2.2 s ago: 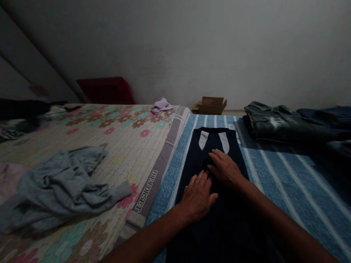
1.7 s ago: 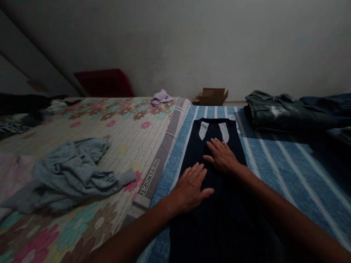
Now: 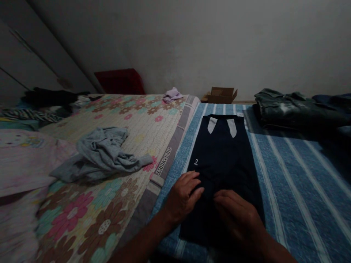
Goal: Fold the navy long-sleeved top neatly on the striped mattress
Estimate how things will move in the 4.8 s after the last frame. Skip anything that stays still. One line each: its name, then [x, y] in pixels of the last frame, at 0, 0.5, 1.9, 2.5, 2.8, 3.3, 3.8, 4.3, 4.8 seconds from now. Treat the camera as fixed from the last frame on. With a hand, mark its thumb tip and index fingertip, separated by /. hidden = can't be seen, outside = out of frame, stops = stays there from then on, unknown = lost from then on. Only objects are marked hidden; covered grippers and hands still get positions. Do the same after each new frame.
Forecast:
left hand: [201, 190]/[203, 185] [202, 190]/[203, 189] [197, 199]/[204, 192] [198, 199]/[205, 188] [198, 201]/[205, 188] [198, 200]/[204, 191] [198, 199]/[204, 190] [199, 194]/[205, 190] [199, 192]/[204, 191]
right hand: [221, 206]/[213, 210] [214, 198]/[211, 205] [217, 200]/[208, 192] [216, 195]/[210, 195] [215, 192]/[210, 195] [216, 198]/[208, 192] [215, 193]/[211, 197] [212, 194]/[208, 194] [212, 197]/[209, 196]

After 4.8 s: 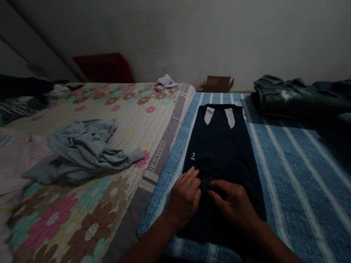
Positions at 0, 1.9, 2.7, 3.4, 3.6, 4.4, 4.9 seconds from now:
left hand: [196, 187]/[202, 185] [207, 195]/[202, 190] [192, 184]/[198, 179] [196, 175]/[199, 167] [209, 163]/[215, 158] [222, 166]/[225, 155] [222, 165]/[225, 155]
right hand: [211, 192]/[207, 191] [236, 223]/[227, 225] [203, 190]/[200, 175] [202, 230]/[198, 187] [201, 238]/[196, 195] [199, 227]/[194, 201] [206, 213]/[202, 192]

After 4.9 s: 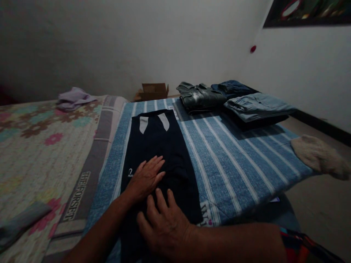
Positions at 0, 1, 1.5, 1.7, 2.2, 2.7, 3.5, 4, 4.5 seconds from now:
navy long-sleeved top: [159, 175] [158, 177] [152, 173] [147, 164] [148, 138] [154, 143] [153, 147] [149, 141] [155, 137]
left hand: [163, 173]/[166, 162] [158, 175]/[165, 166] [158, 164]/[164, 155] [157, 159]/[164, 155] [106, 144]/[129, 141] [128, 149]/[138, 144] [132, 147]/[140, 149] [125, 143]/[133, 139] [136, 122]/[136, 124]
right hand: [145, 233]/[141, 213] [152, 234]/[146, 215] [151, 212]/[147, 208] [141, 178]/[144, 184] [138, 126]/[146, 135] [148, 129]/[145, 140] [180, 127]/[169, 136] [165, 135]/[164, 133] [162, 119]/[165, 118]

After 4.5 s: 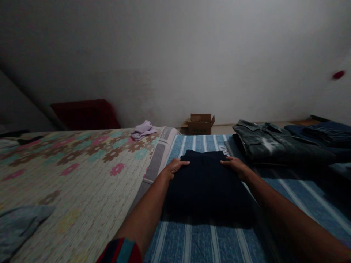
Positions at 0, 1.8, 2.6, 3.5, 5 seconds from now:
navy long-sleeved top: [207, 184] [208, 177] outside outside outside
left hand: [191, 163]/[189, 163] [188, 175]/[185, 174] outside/[196, 251] outside/[250, 262] outside
right hand: [219, 162]/[221, 158] [228, 172]/[229, 172] outside [261, 230]/[255, 233] [254, 222]/[251, 228]

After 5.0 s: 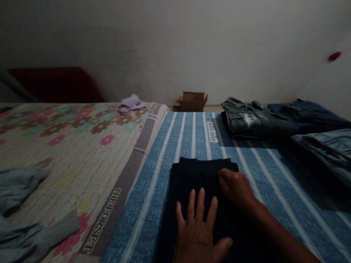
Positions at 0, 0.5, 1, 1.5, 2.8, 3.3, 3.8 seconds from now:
navy long-sleeved top: [208, 206] [208, 206] [208, 206] [208, 206] [208, 206] [214, 212] [207, 210]
left hand: [226, 244]/[215, 201] [225, 240]/[217, 200] [228, 233]/[217, 196] [231, 232]/[216, 195] [231, 234]/[216, 196] [209, 223]/[198, 195] [173, 207]/[166, 196]
right hand: [222, 176]/[219, 181] [224, 175]/[221, 179] outside outside unknown

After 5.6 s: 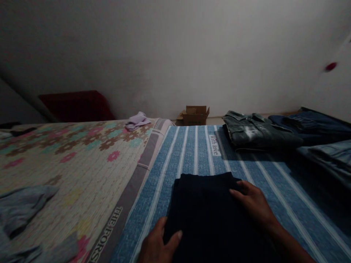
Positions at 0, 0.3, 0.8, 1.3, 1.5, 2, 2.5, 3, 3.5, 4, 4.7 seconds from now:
navy long-sleeved top: [211, 221] [218, 243] [219, 245] [222, 248] [221, 244] [219, 244] [219, 243] [219, 249] [217, 240] [217, 239] [218, 244]
left hand: [176, 229]/[169, 217] [191, 236]/[186, 213] outside/[225, 214] outside/[217, 219] outside/[196, 221] [180, 261]/[171, 231] outside/[166, 251] [185, 253]/[180, 227] [239, 237]/[222, 201] [239, 239]/[223, 200] [239, 238]/[225, 206]
right hand: [231, 188]/[232, 185] [237, 190]/[237, 179] [219, 224]/[214, 200] [218, 221]/[216, 196] [214, 226]/[215, 197] outside/[208, 235] outside [229, 193]/[223, 196] [226, 193]/[227, 203] [222, 196]/[222, 195] [235, 202]/[233, 205]

